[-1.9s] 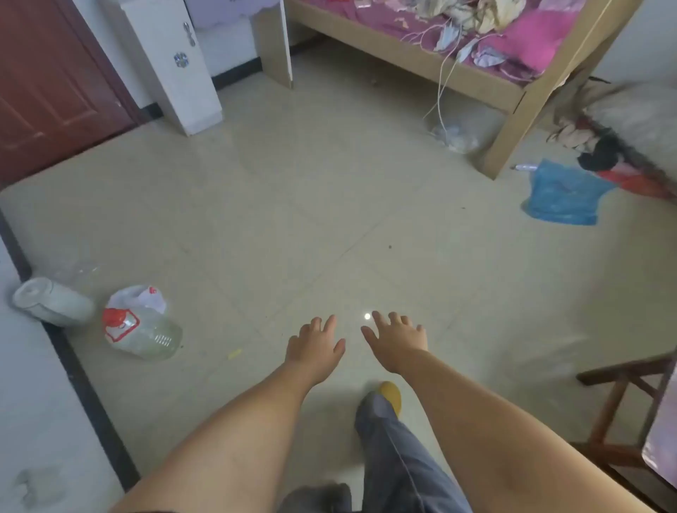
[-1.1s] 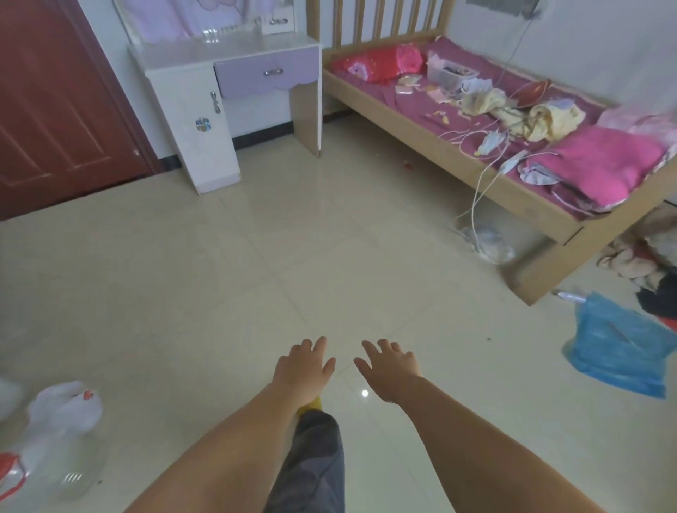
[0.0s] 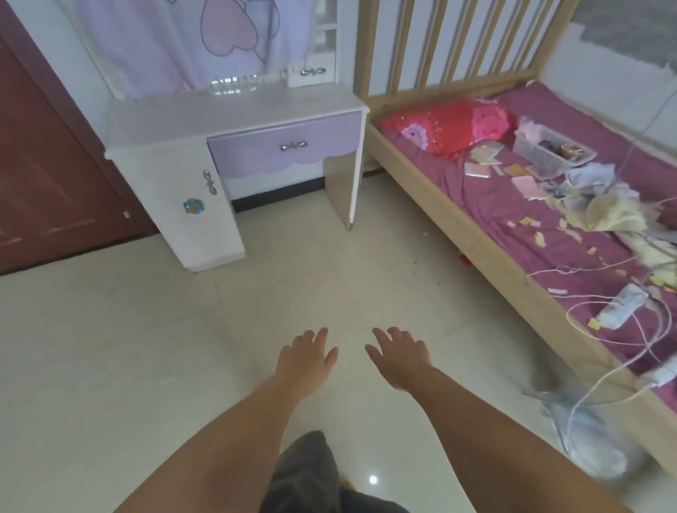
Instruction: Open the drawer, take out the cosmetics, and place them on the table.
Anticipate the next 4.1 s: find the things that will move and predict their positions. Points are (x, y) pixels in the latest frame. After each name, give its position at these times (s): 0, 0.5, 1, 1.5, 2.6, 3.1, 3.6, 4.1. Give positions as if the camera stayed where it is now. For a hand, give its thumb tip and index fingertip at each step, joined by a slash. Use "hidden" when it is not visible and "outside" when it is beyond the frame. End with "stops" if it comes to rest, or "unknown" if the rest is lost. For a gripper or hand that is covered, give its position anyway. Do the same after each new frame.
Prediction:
purple-front drawer: (288, 146) (288, 146) (288, 146) (292, 147) (300, 160) (300, 165) (300, 158) (300, 158)
left hand: (333, 346)/(323, 326) (338, 205)/(330, 199) (318, 154)/(309, 158) (285, 147)/(288, 154) (294, 173)/(299, 174) (303, 177)/(303, 184) (330, 133)/(332, 137) (335, 146)/(333, 146)
right hand: (370, 345)/(376, 328) (365, 204)/(368, 200) (342, 149)/(344, 152) (308, 144)/(308, 146) (316, 165)/(312, 171) (314, 171)/(313, 177) (344, 136)/(342, 142) (341, 147)/(339, 147)

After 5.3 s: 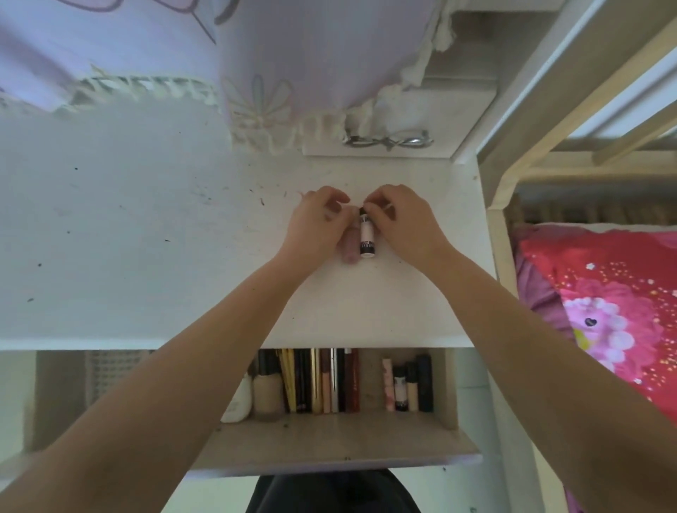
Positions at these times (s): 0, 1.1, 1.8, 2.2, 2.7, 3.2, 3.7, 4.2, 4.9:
red lip pencil: (355, 381) (356, 391) (328, 231) (337, 233) stops
slim light pink tube: (388, 384) (386, 393) (385, 232) stops
maroon pencil with silver cap: (348, 381) (348, 381) (348, 381) (348, 381) (349, 387) (352, 404) (324, 234) stops
pale pink tube with black ends: (400, 387) (400, 387) (400, 387) (400, 387) (400, 378) (396, 403) (403, 230) (394, 233) (394, 233)
beige concealer with black cap: (413, 388) (413, 388) (413, 388) (413, 388) (413, 388) (413, 388) (413, 388) (413, 388) (422, 314)
left hand: (353, 207)/(349, 202) (356, 366)/(351, 335) (330, 193)/(329, 181) (317, 299)/(326, 299) (346, 358)/(342, 330) (358, 387)/(353, 354) (326, 188)/(321, 170) (343, 399)/(356, 395) (355, 373)/(351, 351)
right hand: (370, 205)/(368, 204) (382, 382)/(377, 371) (383, 197)/(387, 198) (416, 275)/(403, 275) (403, 383)/(395, 362) (394, 388)/(393, 379) (400, 203)/(396, 208) (428, 337)/(415, 344) (414, 394)/(398, 366)

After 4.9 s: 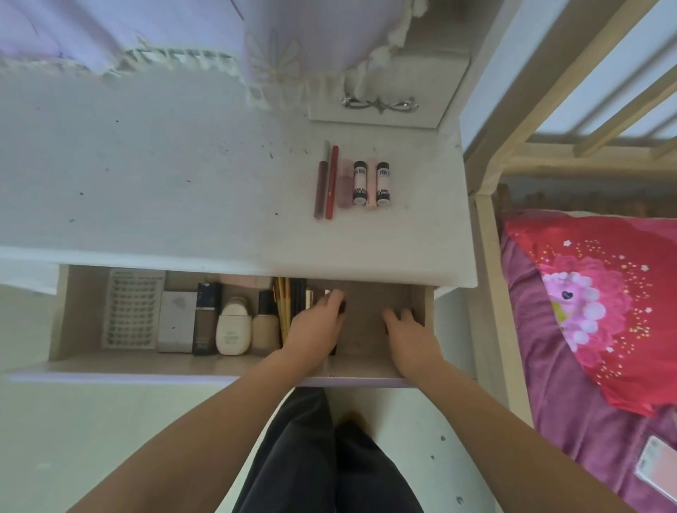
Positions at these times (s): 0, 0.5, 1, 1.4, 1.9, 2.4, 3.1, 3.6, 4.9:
black eyeliner pen: (337, 323) (299, 192) (316, 180) stops
beige concealer with black cap: (405, 268) (414, 197) (396, 186) stops
silver makeup pen: (319, 289) (319, 289) (319, 289) (324, 329) (324, 311) (304, 189) (315, 176) stops
navy square lipstick: (404, 317) (404, 317) (404, 317) (395, 330) (385, 345) (417, 190) (409, 183) stops
gold mascara tube: (309, 299) (309, 299) (309, 299) (309, 299) (309, 299) (309, 299) (309, 299) (320, 305) (298, 171)
tan tube with brown cap: (317, 325) (317, 325) (317, 325) (317, 325) (317, 325) (317, 325) (317, 325) (346, 321) (316, 175)
left hand: (343, 312)/(341, 295) (300, 151)/(303, 146) (294, 191)/(303, 187) (321, 309)/(321, 275) (333, 314)/(334, 297) (306, 148)/(309, 146) (289, 312)/(296, 308) (323, 309)/(317, 313) (258, 255)/(266, 259)
right hand: (396, 336)/(383, 313) (415, 163)/(411, 169) (412, 196)/(403, 191) (405, 327)/(404, 307) (375, 334)/(379, 326) (415, 157)/(415, 165) (327, 321)/(331, 331) (332, 311)/(344, 313) (290, 266)/(293, 272)

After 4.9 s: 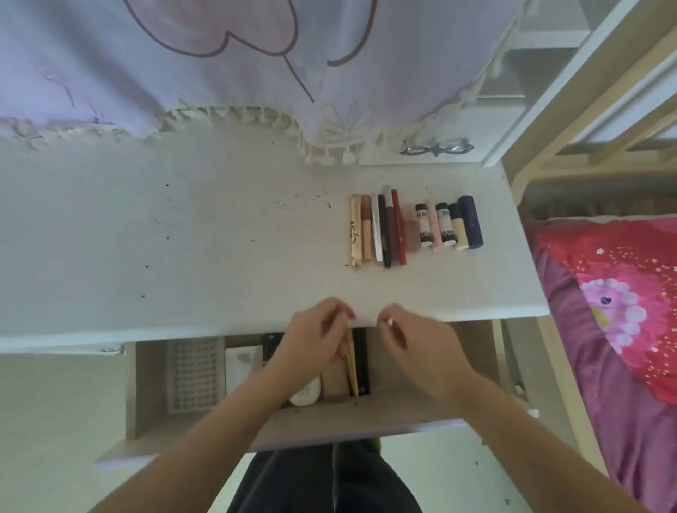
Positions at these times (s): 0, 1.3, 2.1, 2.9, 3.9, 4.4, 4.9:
short black makeup brush: hidden (325, 375) (339, 232) stops
long black makeup brush: hidden (422, 387) (347, 228) stops
short black makeup brush: hidden hidden (353, 361) (381, 358) (334, 244) (336, 230) (336, 230)
yellow brush with dark bristles: hidden hidden hidden (350, 362) (309, 234) (317, 237) (317, 237)
left hand: (345, 315)/(354, 319) (339, 365)/(334, 377) (326, 229)/(317, 247) (347, 339)/(349, 342) (311, 224)/(297, 239) (335, 358)/(341, 360) (329, 330)/(332, 336)
right hand: (380, 323)/(378, 327) (420, 389)/(429, 399) (350, 226)/(351, 209) (386, 340)/(385, 342) (332, 215)/(327, 200) (361, 357)/(364, 364) (345, 344)/(347, 343)

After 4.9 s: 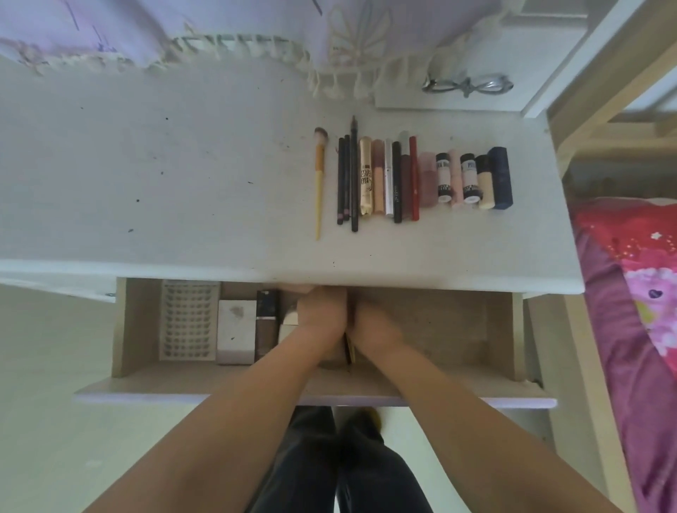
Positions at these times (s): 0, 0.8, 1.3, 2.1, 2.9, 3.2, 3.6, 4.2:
thin yellow makeup brush: hidden (345, 341) (308, 180) (316, 172) stops
yellow brush with pale bristles: hidden (413, 343) (336, 183) (336, 175) stops
black brush with gold ferrule: hidden hidden (339, 311) (353, 314) (354, 261) (293, 185) (288, 170) (288, 170)
beige foundation bottle with black cap: (322, 324) (322, 324) (322, 324) (331, 327) (279, 265) (253, 83) (326, 74) (328, 66)
dark square foundation bottle: (266, 324) (266, 324) (266, 324) (266, 324) (266, 324) (266, 324) (266, 324) (263, 337)
left hand: (329, 292)/(332, 300) (353, 326)/(355, 332) (306, 147)/(296, 165) (339, 329)/(317, 301) (299, 285)/(291, 250) (275, 107)/(263, 79) (341, 95)/(337, 78) (255, 286)/(263, 286)
right hand: (345, 309)/(348, 310) (406, 347)/(419, 350) (329, 167)/(334, 146) (356, 312)/(359, 320) (348, 234)/(358, 252) (284, 159)/(295, 165) (292, 154)/(307, 174) (311, 319)/(314, 322)

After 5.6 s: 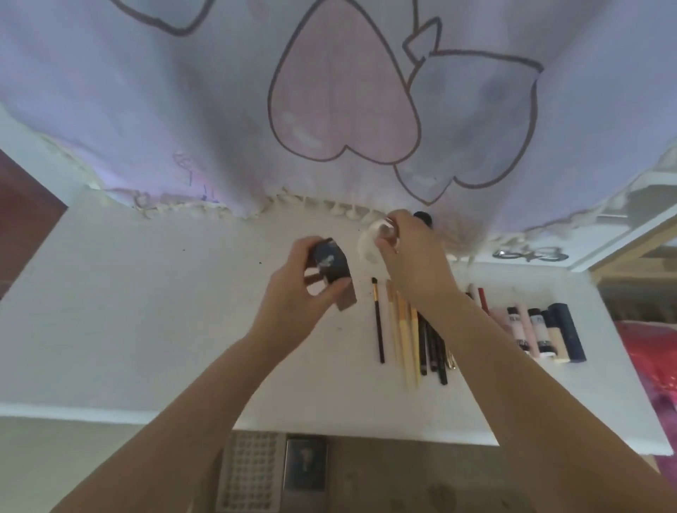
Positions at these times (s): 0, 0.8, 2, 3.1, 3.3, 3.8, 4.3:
dark square foundation bottle: (333, 273) (348, 205) stops
mirrored rectangular compact: (305, 473) (305, 473) (290, 455) (332, 310) stops
peach squeeze tube: hidden hidden (383, 451) (345, 242) stops
false eyelash tray: (252, 472) (252, 472) (252, 472) (252, 472) (252, 472) (258, 464) outside
left hand: (345, 283)/(331, 249) (316, 270)/(318, 257) (281, 428)/(287, 412) (314, 310)/(297, 288) (286, 355)/(292, 345) (246, 477)/(241, 423) (221, 509)/(229, 486)
right hand: (379, 234)/(382, 220) (371, 373)/(355, 362) (375, 453)/(375, 437) (344, 254)/(353, 237) (360, 305)/(358, 289) (280, 458)/(280, 459) (274, 497)/(277, 501)

